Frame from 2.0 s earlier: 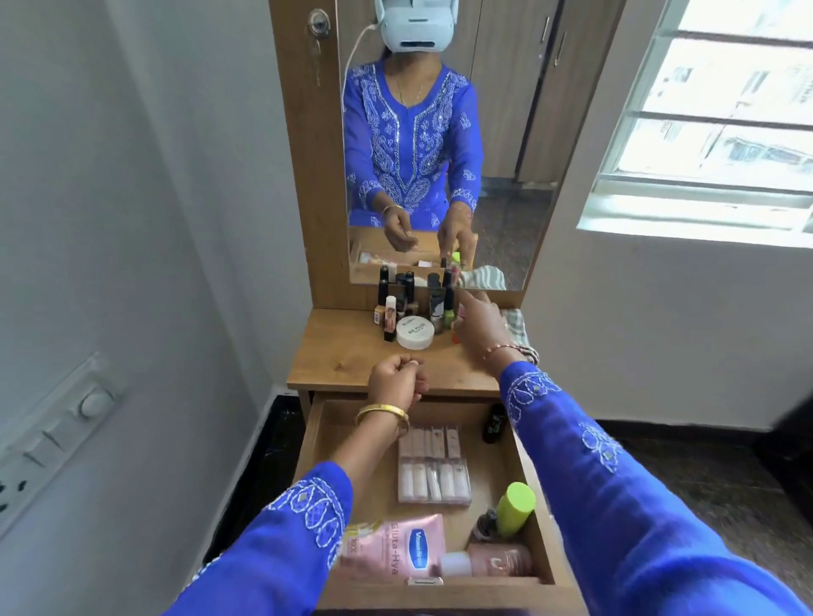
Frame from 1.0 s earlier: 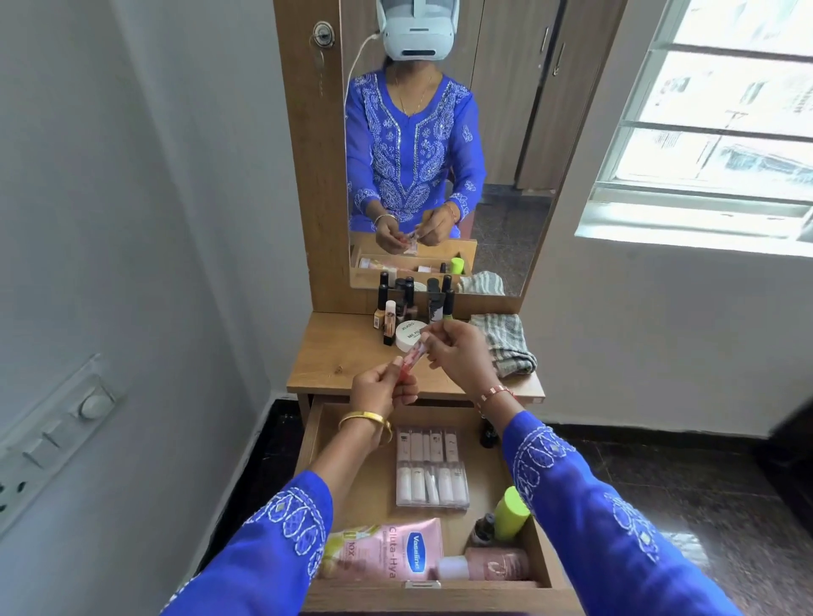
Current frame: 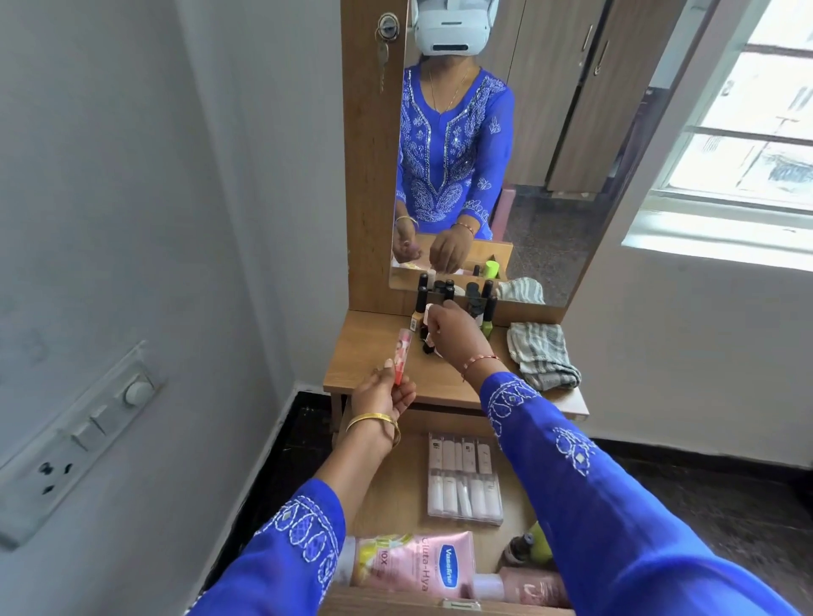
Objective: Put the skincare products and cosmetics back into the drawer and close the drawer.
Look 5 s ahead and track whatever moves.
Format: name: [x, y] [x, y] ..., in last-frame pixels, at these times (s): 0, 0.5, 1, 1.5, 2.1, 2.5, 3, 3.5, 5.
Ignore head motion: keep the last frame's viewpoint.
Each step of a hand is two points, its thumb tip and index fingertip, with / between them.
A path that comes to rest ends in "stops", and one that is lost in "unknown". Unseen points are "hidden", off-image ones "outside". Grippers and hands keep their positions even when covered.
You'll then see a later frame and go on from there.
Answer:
pink and red lip balm tube: [401, 356] [420, 389] [473, 470] [469, 477] [478, 473] [501, 455] hidden hidden hidden
lip balm stick with black base: [428, 331] [449, 370] [536, 456] [534, 463] hidden hidden hidden hidden hidden
round white nail polish remover tub: [452, 343] [452, 343] [452, 343] [452, 343] [452, 343] [452, 343] [452, 343] [452, 343] [462, 373]
left hand: [392, 362]/[400, 368] [417, 401]/[420, 400] [468, 482]/[472, 481] [466, 489]/[468, 485] [472, 490]/[470, 481] [460, 489]/[462, 472] [452, 488]/[463, 481] [452, 487]/[464, 483] [423, 389]/[432, 384]
right hand: [442, 328]/[434, 328] [464, 370]/[464, 357] [547, 448]/[537, 440] [536, 453]/[532, 448] [492, 444]/[503, 454] [520, 441]/[509, 442] [526, 449]/[519, 439] [529, 444]/[521, 432] [451, 384]/[469, 364]

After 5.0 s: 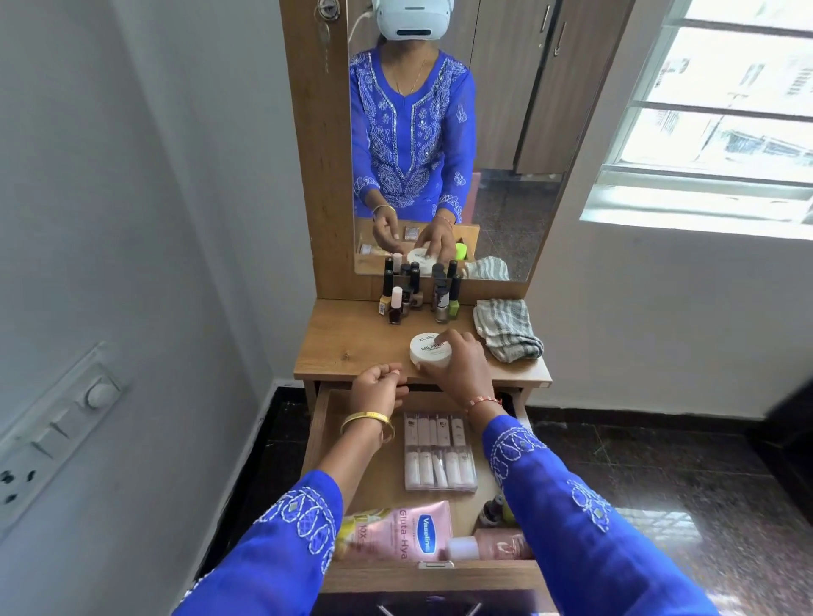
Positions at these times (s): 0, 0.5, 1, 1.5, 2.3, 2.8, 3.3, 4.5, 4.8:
round white nail polish remover tub: [429, 351] [386, 420] [362, 471] [350, 487] stops
dark-capped nail polish with white label: [442, 301] [442, 301] [442, 301] [442, 301] [442, 301] [442, 301] [442, 301] [386, 309] [375, 313]
left hand: [392, 369]/[402, 364] [372, 421]/[380, 414] [314, 442]/[325, 430] [322, 444]/[331, 436] [326, 447]/[334, 439] [354, 368]/[366, 361] [391, 325]/[404, 323] [395, 316]/[388, 306] [388, 319]/[383, 310]
right hand: [420, 362]/[438, 342] [394, 422]/[403, 391] [372, 461]/[379, 464] [368, 492]/[370, 484] [361, 485]/[361, 460] [397, 368]/[392, 363] [447, 303]/[441, 275] [421, 294]/[410, 277] [417, 305]/[404, 278]

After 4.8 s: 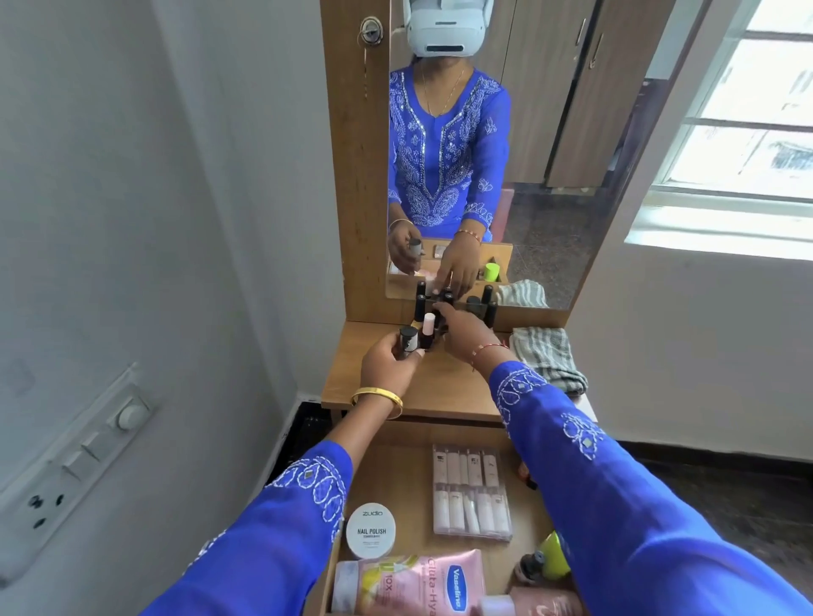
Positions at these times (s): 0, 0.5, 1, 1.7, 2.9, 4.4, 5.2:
dark-capped nail polish with white label: [406, 342] [403, 353] [346, 427] [333, 442] [396, 450] [378, 450] [378, 450]
small clear nail polish with black cap: [443, 321] [451, 334] [414, 425] [367, 437] [360, 443] stops
dark nail polish with pale pink cap: [428, 331] [428, 331] [428, 331] [428, 331] [428, 331] [427, 333] [426, 359]
left hand: [420, 349]/[414, 338] [418, 360]/[408, 350] [362, 433]/[350, 415] [342, 455]/[325, 423] [339, 457]/[344, 434] [388, 353]/[400, 340] [417, 368]/[419, 359]
right hand: [449, 333]/[436, 303] [467, 332]/[465, 315] [424, 416]/[427, 408] [370, 442]/[368, 425] [403, 450]/[400, 433] [431, 337]/[429, 300] [432, 345]/[434, 343]

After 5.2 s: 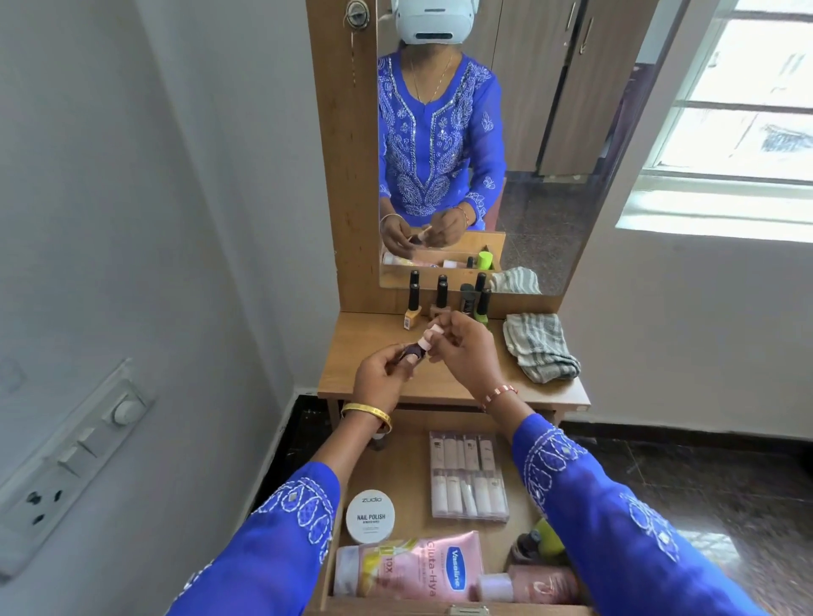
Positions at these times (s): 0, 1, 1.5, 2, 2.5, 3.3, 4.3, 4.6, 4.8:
dark nail polish with pale pink cap: [420, 347] [423, 347] [388, 386] [337, 430] [338, 431] [402, 433] [393, 433] stops
green nail polish with black cap: [483, 309] [483, 322] [469, 355] [376, 451] [360, 454] hidden hidden hidden hidden
left hand: [412, 356]/[414, 347] [426, 359]/[427, 350] [396, 400]/[383, 382] [345, 443]/[331, 424] [343, 447]/[331, 426] [368, 454]/[367, 424] [351, 454]/[357, 427] [369, 433]/[377, 408] [386, 381]/[391, 359]
right hand: [427, 333]/[428, 331] [491, 308]/[489, 297] [476, 339]/[478, 332] [380, 436]/[382, 427] [361, 440]/[358, 432] [412, 428]/[405, 417] [405, 430]/[395, 415] [414, 400]/[410, 399] [446, 347]/[440, 343]

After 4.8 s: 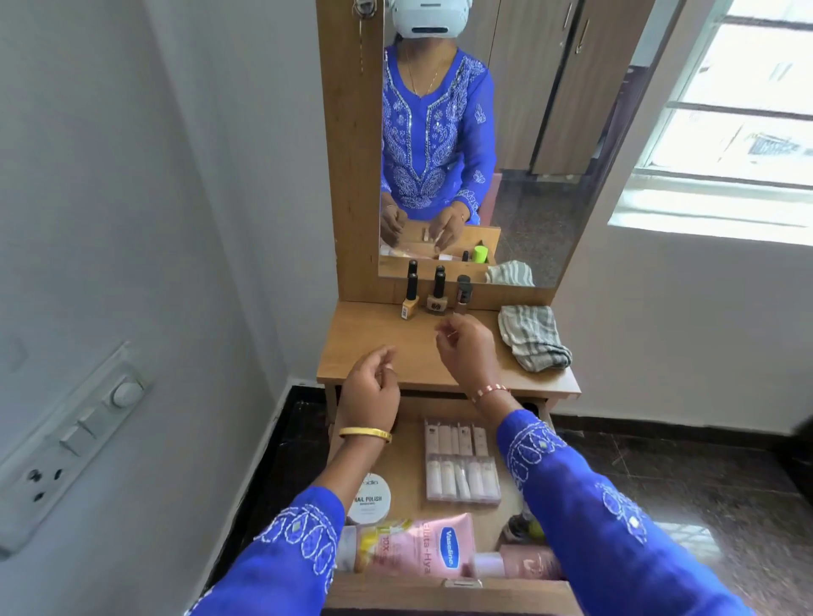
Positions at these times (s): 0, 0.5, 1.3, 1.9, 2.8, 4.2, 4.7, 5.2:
mauve nail polish with wide grey cap: [462, 293] [465, 293] [464, 300] [432, 308] [401, 321] [340, 424] [355, 427] [393, 430]
beige nail polish with black cap: [437, 292] [437, 292] [437, 292] [437, 292] [446, 303] [375, 441] [370, 447] [370, 447]
left hand: [385, 366]/[390, 345] [415, 311]/[426, 296] [420, 316]/[430, 303] [433, 315]/[432, 292] [406, 326]/[405, 309] [339, 431]/[334, 403] [354, 440]/[345, 401] [368, 447]/[354, 402]
right hand: [444, 334]/[438, 331] [469, 308]/[467, 282] [467, 299]/[465, 295] [435, 304]/[432, 303] [451, 291]/[449, 287] [374, 428]/[371, 427] [382, 425]/[369, 411] [401, 424]/[395, 408]

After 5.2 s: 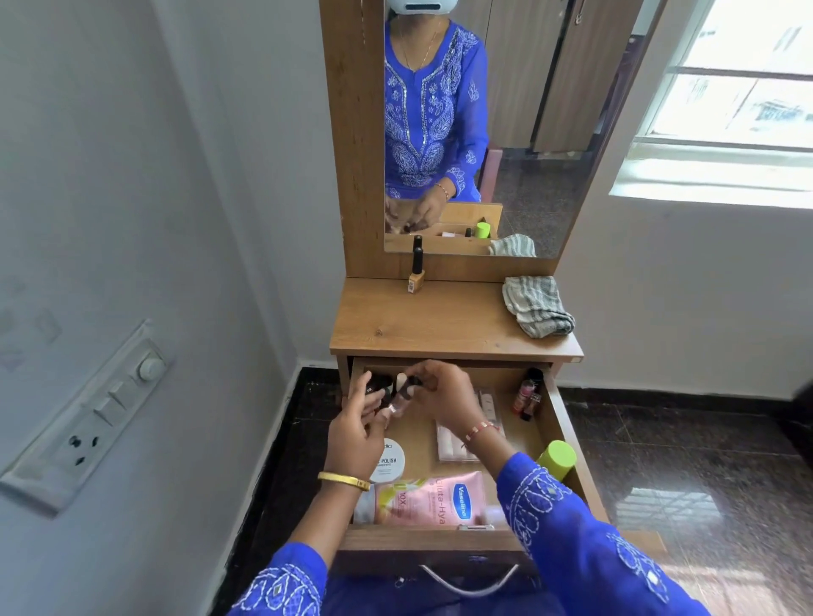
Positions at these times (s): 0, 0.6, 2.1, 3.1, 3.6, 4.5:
mauve nail polish with wide grey cap: [405, 395] [419, 385] hidden [416, 383] [416, 383] hidden
orange nail polish with black cap: [415, 272] [415, 272] [415, 272] [415, 274] [402, 306] [409, 407]
left hand: [382, 411]/[367, 370] [363, 404]/[371, 390] [357, 402]/[366, 389] [384, 294]/[392, 286] [376, 302]/[396, 316] [341, 394]/[353, 383]
right hand: [413, 390]/[406, 375] [429, 385]/[419, 371] [389, 397]/[378, 381] [423, 272]/[417, 242] [416, 294]/[416, 283] [417, 393]/[411, 382]

